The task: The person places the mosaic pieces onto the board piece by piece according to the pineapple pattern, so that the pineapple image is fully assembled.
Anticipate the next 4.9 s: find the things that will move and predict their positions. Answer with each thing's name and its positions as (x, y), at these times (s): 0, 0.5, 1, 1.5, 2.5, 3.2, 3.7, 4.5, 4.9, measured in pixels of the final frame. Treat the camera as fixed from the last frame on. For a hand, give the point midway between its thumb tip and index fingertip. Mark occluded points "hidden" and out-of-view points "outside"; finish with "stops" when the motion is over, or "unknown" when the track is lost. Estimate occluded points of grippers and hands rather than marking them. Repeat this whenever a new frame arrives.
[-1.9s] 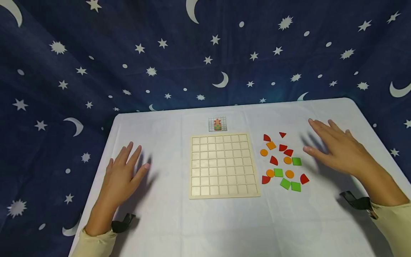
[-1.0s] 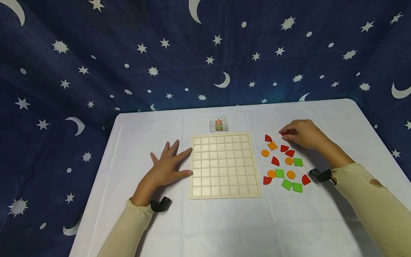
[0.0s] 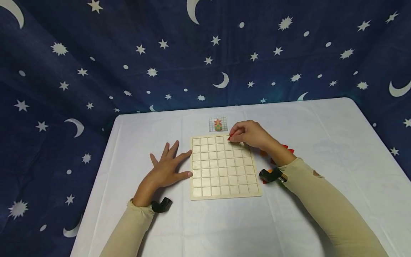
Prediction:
small red triangle tile: (229, 138) (219, 144) (219, 148) stops
orange square tile: (272, 145) (272, 145) (272, 145) (272, 145) (272, 145) (272, 145) (272, 146) (255, 145) (233, 148)
right hand: (232, 139) (221, 144) (220, 147) (221, 147) (269, 134) (275, 145) (275, 147) (258, 144) (237, 147)

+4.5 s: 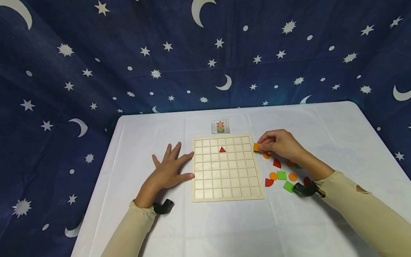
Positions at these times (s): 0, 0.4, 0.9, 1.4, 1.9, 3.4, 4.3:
orange square tile: (258, 147) (236, 151) (223, 156) stops
red quarter-circle tile: (268, 140) (268, 140) (268, 140) (268, 140) (268, 140) (267, 136) (247, 146)
right hand: (260, 147) (239, 149) (226, 155) (226, 156) (227, 156) (266, 139) (250, 145)

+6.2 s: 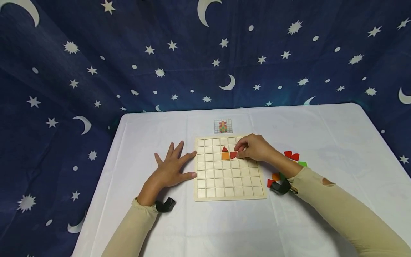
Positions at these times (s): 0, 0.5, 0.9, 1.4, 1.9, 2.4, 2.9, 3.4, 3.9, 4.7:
red quarter-circle tile: (288, 153) (288, 153) (288, 153) (288, 153) (288, 154) (287, 155) (279, 150) (254, 148) (234, 152) (217, 155)
right hand: (238, 154) (250, 145) (270, 138) (287, 149) (290, 155) (290, 157) (281, 151) (255, 150) (236, 152) (218, 155)

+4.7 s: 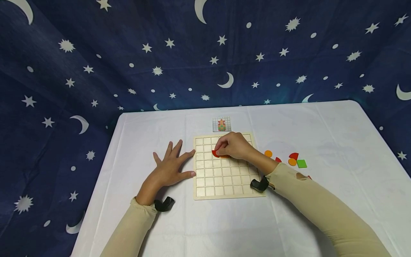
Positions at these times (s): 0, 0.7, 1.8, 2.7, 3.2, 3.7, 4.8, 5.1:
orange circle tile: (268, 153) (268, 153) (268, 153) (268, 153) (268, 154) (263, 154) (228, 161) (225, 163)
right hand: (217, 153) (219, 155) (239, 142) (274, 150) (272, 155) (266, 154) (230, 161) (227, 162)

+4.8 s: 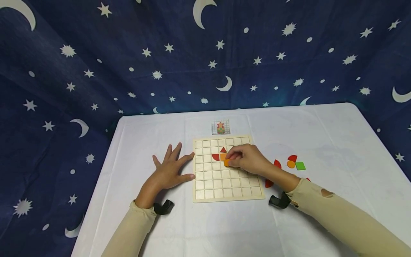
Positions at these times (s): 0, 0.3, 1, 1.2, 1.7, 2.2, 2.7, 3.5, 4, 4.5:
red quarter-circle tile: (277, 164) (277, 164) (277, 164) (277, 164) (277, 164) (277, 164) (277, 164) (276, 164) (264, 170) (263, 169)
right hand: (229, 163) (226, 165) (226, 166) (226, 166) (228, 165) (229, 164) (259, 151) (280, 165) (275, 166) (264, 172)

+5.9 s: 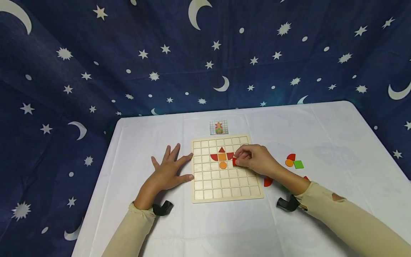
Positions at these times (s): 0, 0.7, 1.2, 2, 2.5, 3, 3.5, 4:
red quarter-circle tile: (292, 156) (292, 156) (292, 156) (291, 156) (291, 157) (285, 156) (255, 152) (227, 160)
right hand: (237, 162) (234, 165) (237, 167) (281, 155) (291, 157) (287, 156) (256, 153) (228, 160)

